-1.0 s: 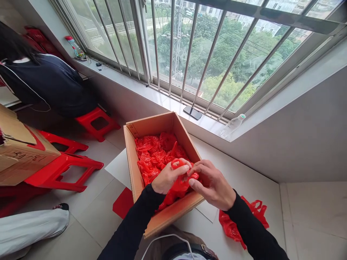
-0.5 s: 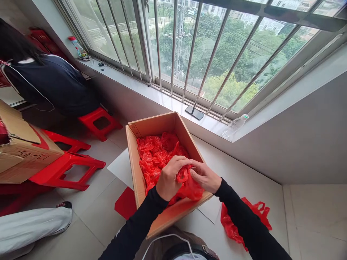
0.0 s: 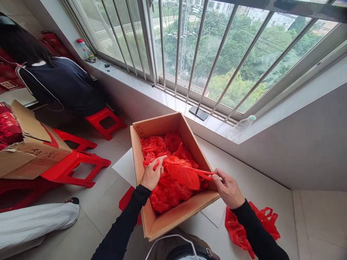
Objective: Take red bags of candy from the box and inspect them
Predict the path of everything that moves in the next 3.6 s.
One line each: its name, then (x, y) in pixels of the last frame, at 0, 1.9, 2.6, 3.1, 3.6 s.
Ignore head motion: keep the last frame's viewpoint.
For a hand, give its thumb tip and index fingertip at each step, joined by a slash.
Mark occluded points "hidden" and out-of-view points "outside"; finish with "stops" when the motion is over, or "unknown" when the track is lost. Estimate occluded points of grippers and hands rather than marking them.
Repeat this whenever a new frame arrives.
red plastic candy bag: (183, 175) (177, 133) hidden hidden hidden
red plastic candy bag: hidden (243, 211) (244, 207) (246, 213) (233, 218)
left hand: (165, 159)/(170, 156) (182, 140)/(182, 133) unknown
right hand: (212, 173)/(213, 181) (253, 244)/(251, 242) (252, 220)/(252, 215) (254, 223)/(248, 219) (248, 229)/(247, 219)

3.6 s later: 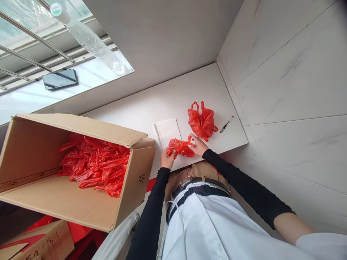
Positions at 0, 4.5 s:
red plastic candy bag: (208, 121) (197, 116)
right hand: (191, 146)/(190, 138) (197, 124)/(202, 113)

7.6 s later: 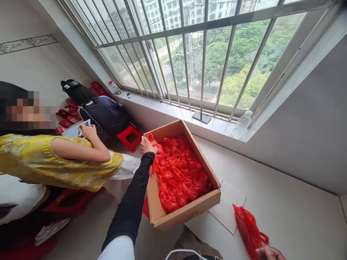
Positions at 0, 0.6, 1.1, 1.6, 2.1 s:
red plastic candy bag: (156, 153) (158, 148) (158, 146) (175, 148) hidden
red plastic candy bag: hidden hidden (245, 226) (261, 218) (272, 255)
left hand: (155, 147)/(146, 138) (163, 151)/(159, 145) (166, 145)/(163, 140) (253, 210)/(249, 198) (263, 223)/(269, 222)

